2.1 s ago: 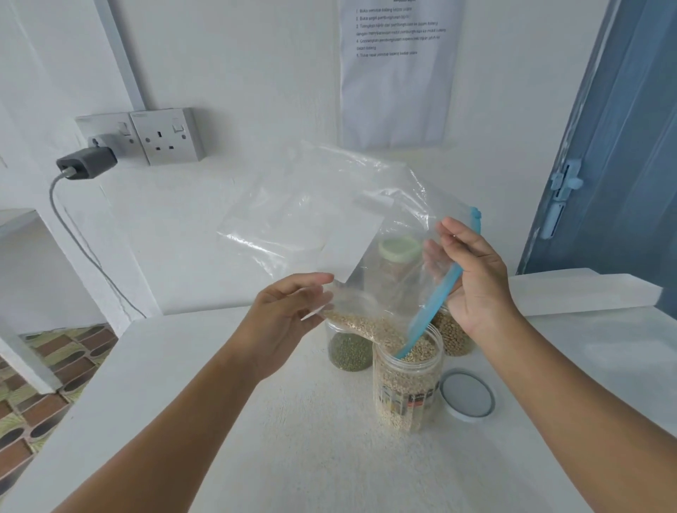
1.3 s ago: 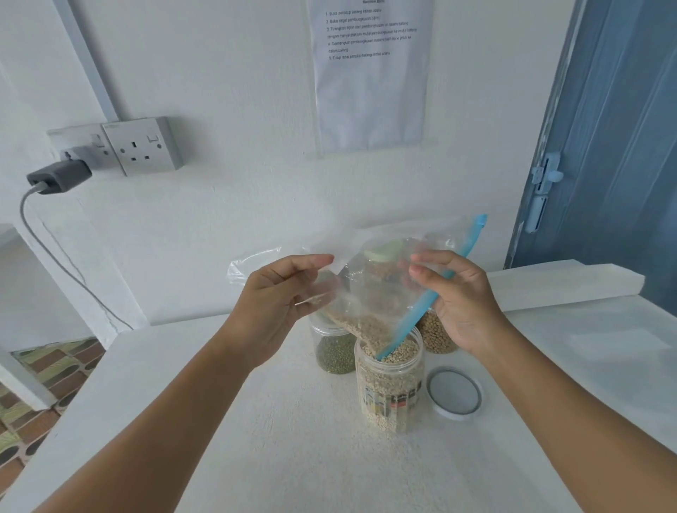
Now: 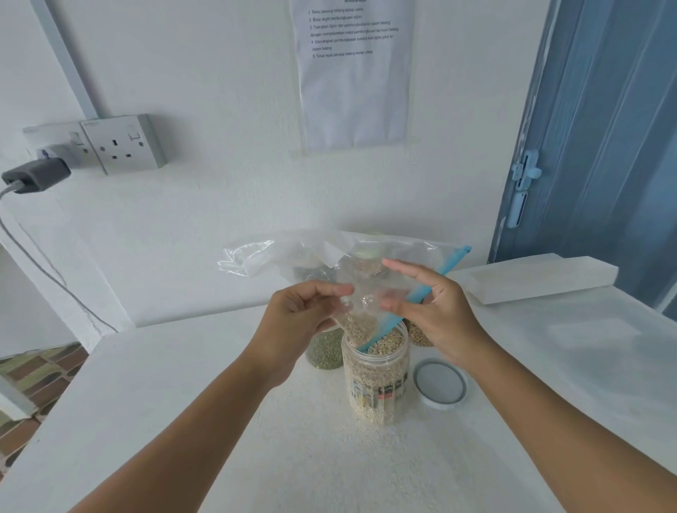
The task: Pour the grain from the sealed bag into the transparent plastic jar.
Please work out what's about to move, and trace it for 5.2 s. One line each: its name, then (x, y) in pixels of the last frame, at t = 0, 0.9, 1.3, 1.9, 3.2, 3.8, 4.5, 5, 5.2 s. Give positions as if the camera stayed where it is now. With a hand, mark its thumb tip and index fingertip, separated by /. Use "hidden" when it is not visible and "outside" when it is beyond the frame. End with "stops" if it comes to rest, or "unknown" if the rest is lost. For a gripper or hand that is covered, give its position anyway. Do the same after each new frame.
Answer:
clear zip bag with blue seal: (354, 275) (354, 267) (354, 270) (353, 267) (352, 265) (351, 264) (348, 263) (314, 271) (265, 278)
left hand: (331, 304)/(345, 293) (339, 305)/(358, 297) (350, 315)/(365, 305) (358, 318)/(371, 309) (361, 320)/(366, 307) (359, 322)/(366, 306) (355, 323)/(362, 301) (208, 320)/(245, 294) (134, 269)/(186, 270)
right hand: (382, 304)/(383, 263) (384, 298)/(383, 273) (386, 295)/(382, 275) (384, 291)/(387, 271) (380, 288)/(384, 265) (384, 293)/(385, 265) (394, 278)/(389, 258) (331, 250)/(314, 223) (266, 269)/(234, 253)

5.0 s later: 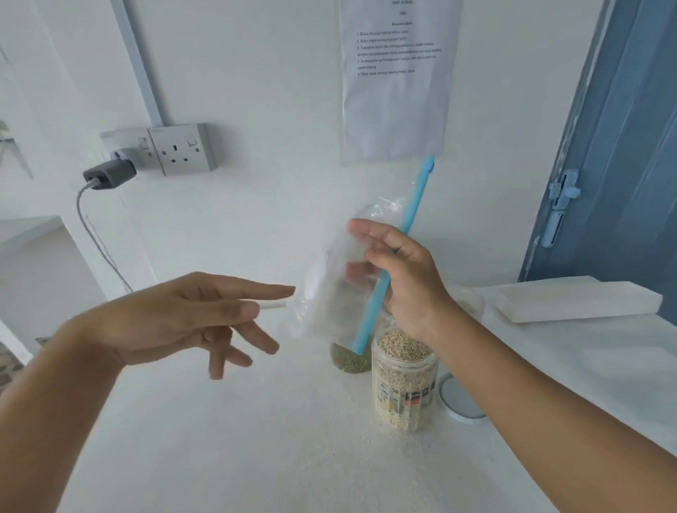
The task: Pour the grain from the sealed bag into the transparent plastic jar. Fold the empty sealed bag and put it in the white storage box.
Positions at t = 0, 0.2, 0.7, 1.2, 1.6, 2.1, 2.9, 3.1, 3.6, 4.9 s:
clear zip bag with blue seal: (349, 275) (297, 279) (216, 380) (209, 334) (173, 309) (187, 332) (549, 330) (575, 336) (609, 314) outside
left hand: (260, 310)/(288, 291) (204, 260)/(238, 266) (188, 300)/(204, 309) (189, 291)/(208, 277) (127, 262)/(141, 239) (132, 260)/(151, 235) (402, 231)/(407, 214) (438, 244)/(439, 228) (487, 245)/(484, 234) (578, 359)/(576, 342)
right hand: (366, 256)/(352, 229) (305, 270)/(279, 252) (309, 285)/(283, 299) (306, 271)/(285, 265) (280, 268)/(276, 244) (289, 240)/(284, 222) (544, 227)/(527, 216) (562, 246)/(547, 235) (601, 245)/(586, 234) (673, 344)/(656, 333)

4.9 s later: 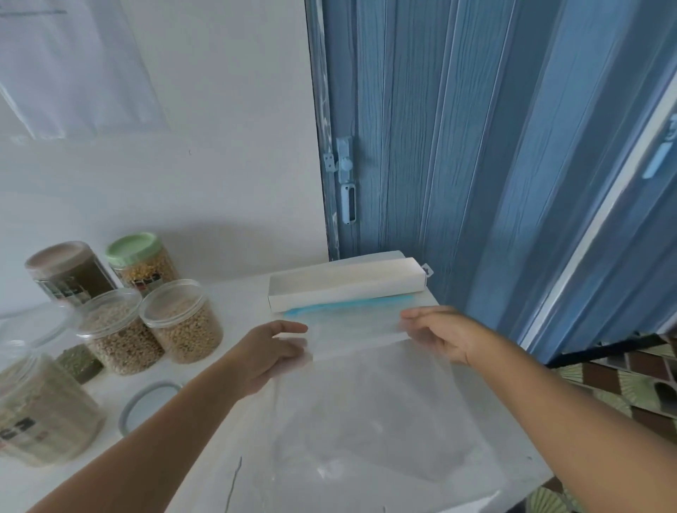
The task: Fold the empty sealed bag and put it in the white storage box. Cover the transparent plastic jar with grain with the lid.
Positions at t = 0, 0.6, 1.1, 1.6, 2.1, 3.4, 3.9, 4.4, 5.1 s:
clear zip bag with blue seal: (370, 391) (371, 386) (375, 387) (383, 399) (365, 392) (374, 382) stops
clear labelled plastic jar: (37, 410) (37, 410) (37, 410) (37, 410) (37, 410) (37, 410) (37, 410) (42, 405) (139, 383)
pale blue-grey jar lid: (148, 408) (148, 408) (148, 408) (148, 408) (148, 408) (148, 408) (148, 408) (149, 412) (158, 328)
left hand: (298, 356)/(305, 336) (301, 298)/(310, 281) (298, 294)/(307, 293) (336, 307)/(325, 283) (371, 440)/(355, 369) (258, 339)/(228, 297) (88, 373)/(33, 333) (34, 394)/outside (129, 392)/(86, 335)
right hand: (408, 329)/(399, 317) (408, 331)/(402, 321) (404, 318)/(395, 307) (390, 301)/(402, 280) (364, 392)/(369, 349) (282, 326)/(296, 288) (124, 375)/(146, 318) (127, 459)/(154, 373) (122, 384)/(151, 304)

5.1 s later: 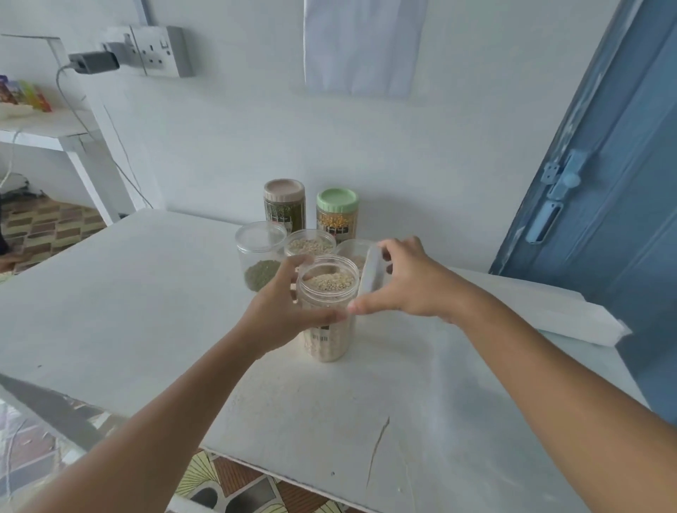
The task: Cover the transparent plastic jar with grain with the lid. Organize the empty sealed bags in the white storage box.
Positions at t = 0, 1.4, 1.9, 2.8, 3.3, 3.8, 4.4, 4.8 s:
clear labelled plastic jar: (328, 312) (417, 317) (422, 318) (414, 302) (401, 266) (393, 241) stops
pale blue-grey jar lid: (370, 275) (427, 279) (434, 280) (423, 264) (408, 230) (399, 209) stops
clear round tub of tan grain: (354, 257) (354, 257) (354, 257) (363, 287) (354, 298) (370, 282) (372, 279) (372, 270)
left hand: (349, 318)/(315, 258) (449, 323)/(411, 271) (445, 323)/(413, 276) (370, 282)/(373, 262) (350, 296)/(368, 266) (368, 278)/(388, 250) (373, 281)/(391, 249) (459, 270)/(449, 241)
right hand: (349, 310)/(369, 253) (425, 276)/(438, 254) (417, 293)/(448, 268) (412, 310)/(424, 260) (408, 268)/(408, 234) (399, 243)/(400, 214) (464, 276)/(470, 263) (518, 311)/(515, 318)

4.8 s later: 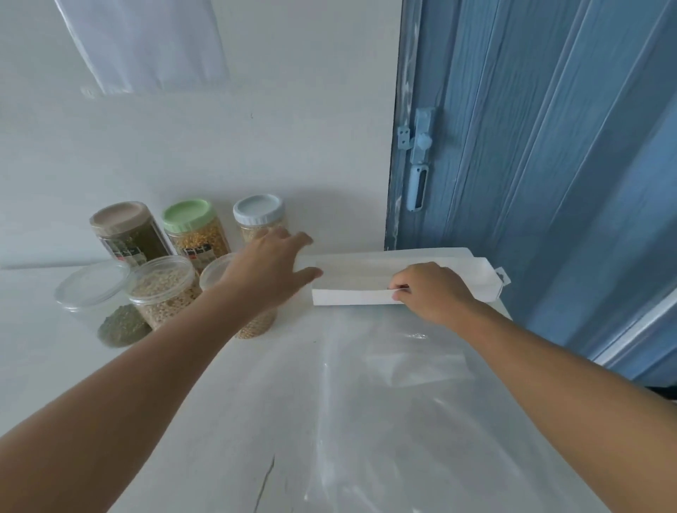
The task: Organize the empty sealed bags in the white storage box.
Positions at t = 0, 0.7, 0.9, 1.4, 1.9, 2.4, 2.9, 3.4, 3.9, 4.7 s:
long white storage box: (404, 281) (419, 328) (412, 323) (412, 324) (415, 343) (413, 351) (410, 384) (413, 383) (423, 403) (429, 430)
left hand: (321, 268)/(310, 237) (383, 302)/(380, 278) (378, 294)/(369, 269) (372, 296)/(381, 290) (369, 303)/(379, 293) (369, 306)/(378, 291) (379, 310)/(382, 292) (386, 339)/(372, 308) (386, 342)/(371, 306) (392, 343)/(370, 308)
right hand: (402, 289)/(401, 297) (417, 342)/(414, 350) (409, 333)/(408, 341) (409, 337)/(407, 345) (412, 361)/(410, 367) (413, 377)/(407, 378) (411, 406)/(398, 408) (412, 407)/(400, 406) (423, 432)/(408, 435) (428, 460)/(412, 460)

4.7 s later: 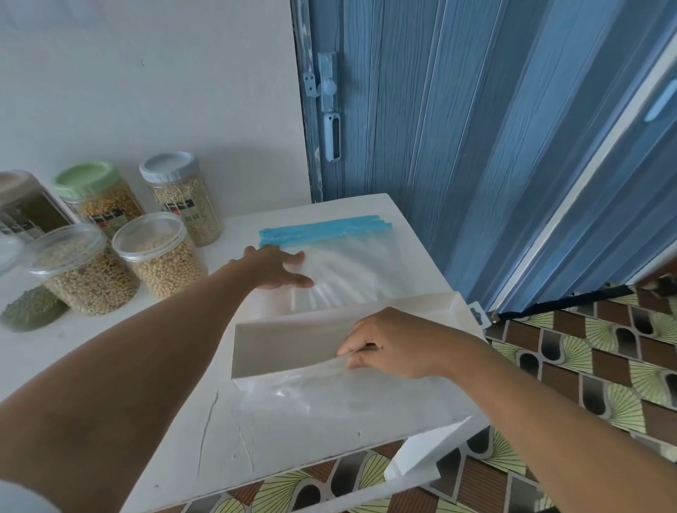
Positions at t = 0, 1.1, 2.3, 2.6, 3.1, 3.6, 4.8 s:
clear zip bag with blue seal: (338, 291) (338, 291) (334, 313) (334, 308) (336, 316) (321, 326) (336, 302)
long white storage box: (352, 338) (330, 196) (321, 205) stops
left hand: (318, 276)/(300, 255) (288, 264)/(276, 249) (295, 255)/(268, 229) (328, 344)/(308, 280) (341, 388)/(313, 310) (334, 388)/(309, 308) (309, 365)/(330, 319)
right hand: (351, 359)/(339, 363) (333, 202)/(325, 209) (320, 232)/(322, 214) (329, 313)/(338, 272) (335, 334)/(348, 278) (340, 367)/(339, 314) (361, 351)/(332, 308)

